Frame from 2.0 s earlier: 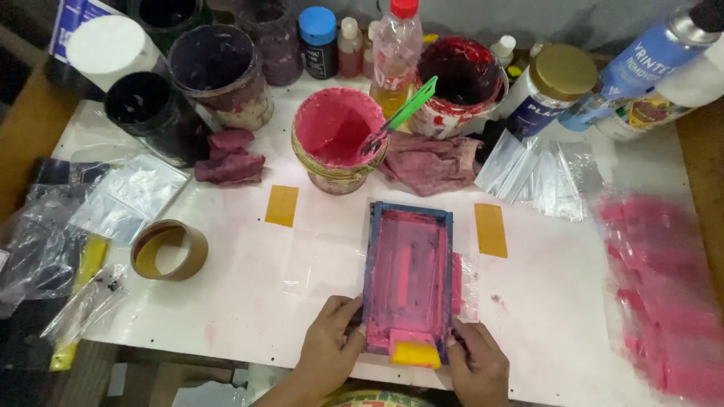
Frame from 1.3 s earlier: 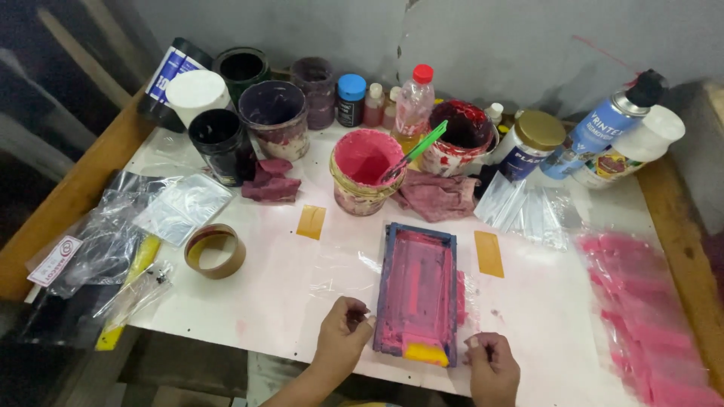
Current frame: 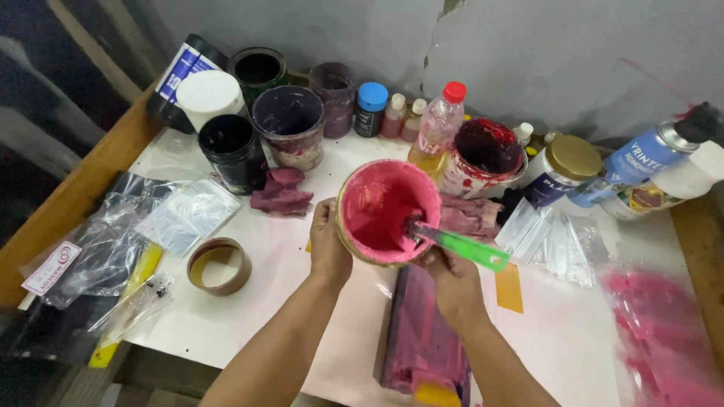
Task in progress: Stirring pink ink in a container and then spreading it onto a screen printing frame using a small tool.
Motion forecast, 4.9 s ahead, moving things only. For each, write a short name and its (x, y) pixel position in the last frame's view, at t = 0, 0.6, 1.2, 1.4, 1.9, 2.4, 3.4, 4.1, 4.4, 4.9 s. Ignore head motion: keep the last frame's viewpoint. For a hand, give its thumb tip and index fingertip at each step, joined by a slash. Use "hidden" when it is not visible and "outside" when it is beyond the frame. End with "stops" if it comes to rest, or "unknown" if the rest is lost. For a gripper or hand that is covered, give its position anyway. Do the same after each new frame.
pink ink bucket: (388, 213) (404, 273) (392, 279) (399, 278) (408, 283) (400, 279) (408, 282) (400, 276) stops
green-handled spatula: (452, 242) (466, 346) (456, 359) (455, 366) (450, 361) (450, 348) (447, 354) (481, 332) (443, 343) (437, 355)
left hand: (339, 202)/(345, 203) (345, 236)/(377, 236) (341, 239)/(380, 230) (351, 236)/(386, 226) (360, 244)/(386, 233) (352, 244)/(374, 232) (361, 240)/(370, 225) (352, 234)/(375, 227) (354, 236)/(365, 225) (354, 236)/(365, 228)
right hand: (427, 248)/(417, 239) (433, 317)/(446, 280) (437, 405)/(480, 345) (457, 394)/(449, 365) (462, 372)/(452, 352) (464, 361)/(454, 343) (457, 370)/(445, 354) (508, 349)/(499, 333) (456, 357)/(445, 339) (446, 370)/(437, 343)

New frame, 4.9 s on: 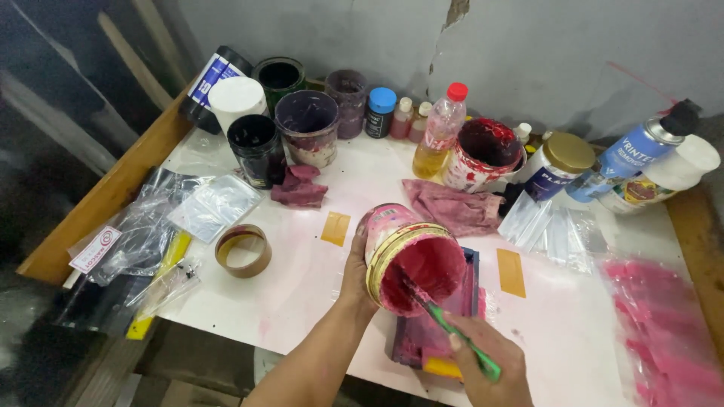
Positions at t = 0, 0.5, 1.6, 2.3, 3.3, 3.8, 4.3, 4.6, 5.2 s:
green-handled spatula: (445, 321) (468, 311) (435, 318) (433, 327) (449, 325) (428, 332) (435, 330) (461, 323) (482, 320)
left hand: (367, 221)/(377, 216) (366, 222)/(388, 219) (369, 222)/(379, 217) (372, 221)/(388, 223) (368, 226)/(392, 229) (369, 230)/(392, 230) (371, 223)/(390, 225) (371, 223)/(378, 214) (359, 220)/(386, 219)
right hand: (453, 338)/(445, 315) (485, 326)/(475, 309) (433, 347)/(428, 327) (441, 361)/(429, 337) (449, 370)/(444, 340) (432, 363)/(420, 346) (443, 361)/(431, 339) (468, 341)/(464, 326) (501, 344)/(494, 321)

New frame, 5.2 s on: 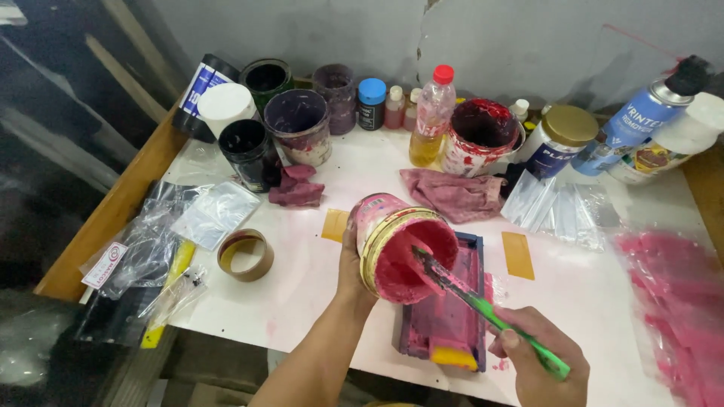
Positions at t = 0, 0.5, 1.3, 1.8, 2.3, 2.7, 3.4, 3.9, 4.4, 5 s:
green-handled spatula: (484, 309) (487, 310) (489, 310) (474, 308) (460, 307) (462, 301) (461, 300) (465, 301) (461, 306) (459, 304)
left hand: (355, 217)/(382, 213) (362, 217)/(382, 211) (363, 217)/(386, 211) (366, 217)/(378, 207) (369, 217)/(388, 211) (363, 221)/(382, 214) stops
right hand: (505, 333)/(496, 310) (501, 341)/(497, 320) (505, 338)/(498, 318) (486, 332)/(478, 312) (469, 323)/(463, 311) (478, 308)/(468, 299) (469, 320)/(460, 296) (480, 315)/(469, 298) (480, 314)/(465, 304) (471, 320)/(460, 300)

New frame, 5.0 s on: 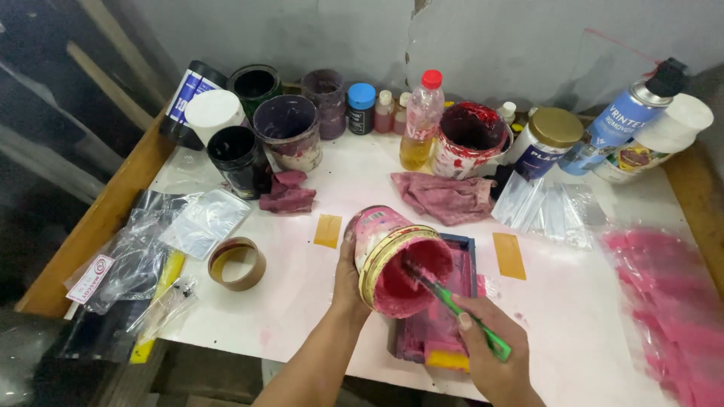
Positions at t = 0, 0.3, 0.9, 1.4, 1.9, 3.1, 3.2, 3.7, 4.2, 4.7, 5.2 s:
green-handled spatula: (451, 303) (455, 302) (447, 301) (461, 303) (453, 312) (455, 313) (456, 306) (466, 304) (466, 309) (459, 313) (460, 302)
right hand: (463, 319)/(453, 299) (464, 321)/(455, 301) (449, 326)/(442, 304) (481, 311)/(467, 301) (471, 316)/(456, 308) (471, 317)/(457, 309) (464, 321)/(454, 304) (485, 310)/(471, 300) (490, 311)/(472, 305) (478, 318)/(462, 310) (476, 308)/(463, 301)

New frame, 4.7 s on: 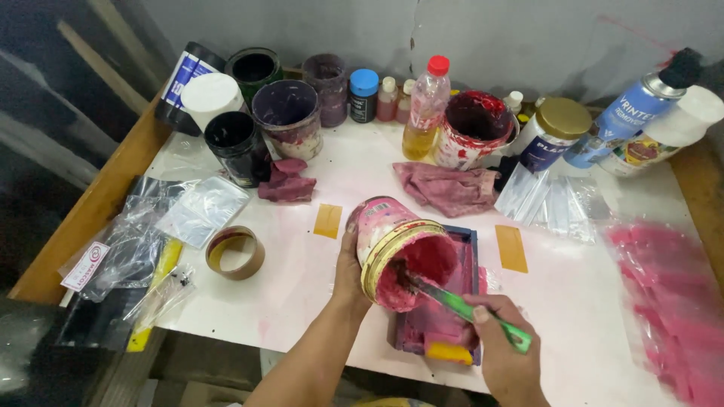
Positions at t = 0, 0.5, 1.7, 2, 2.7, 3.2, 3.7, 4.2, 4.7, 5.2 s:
green-handled spatula: (459, 305) (461, 295) (439, 322) (445, 315) (449, 316) (438, 321) (442, 316) (447, 317) (448, 316) (476, 305)
right hand: (479, 310)/(463, 302) (477, 301)/(464, 294) (456, 334)/(444, 321) (464, 328)/(451, 316) (460, 329)/(448, 317) (446, 336)/(435, 319) (450, 334)/(443, 317) (456, 328)/(447, 314) (457, 327)/(445, 316) (506, 310)/(489, 304)

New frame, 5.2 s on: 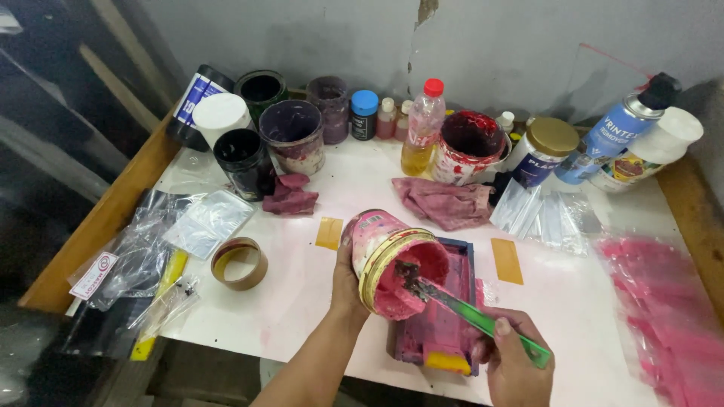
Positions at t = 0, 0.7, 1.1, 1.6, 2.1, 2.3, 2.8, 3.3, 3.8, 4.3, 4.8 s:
green-handled spatula: (471, 314) (461, 322) (449, 318) (459, 311) (465, 314) (458, 316) (445, 323) (447, 318) (458, 312) (455, 315) (451, 317)
left hand: (351, 231)/(377, 226) (354, 233)/(361, 221) (358, 236)/(364, 222) (354, 238)/(370, 230) (353, 236)/(375, 231) (354, 234)/(371, 228) (355, 236)/(365, 226) (354, 238)/(373, 231) stops
right hand: (499, 319)/(484, 314) (473, 334)/(464, 319) (451, 339)/(447, 322) (472, 325)/(463, 311) (484, 318)/(471, 312) (478, 319)/(464, 314) (456, 333)/(447, 322) (457, 326)/(447, 316) (470, 326)/(459, 313) stops

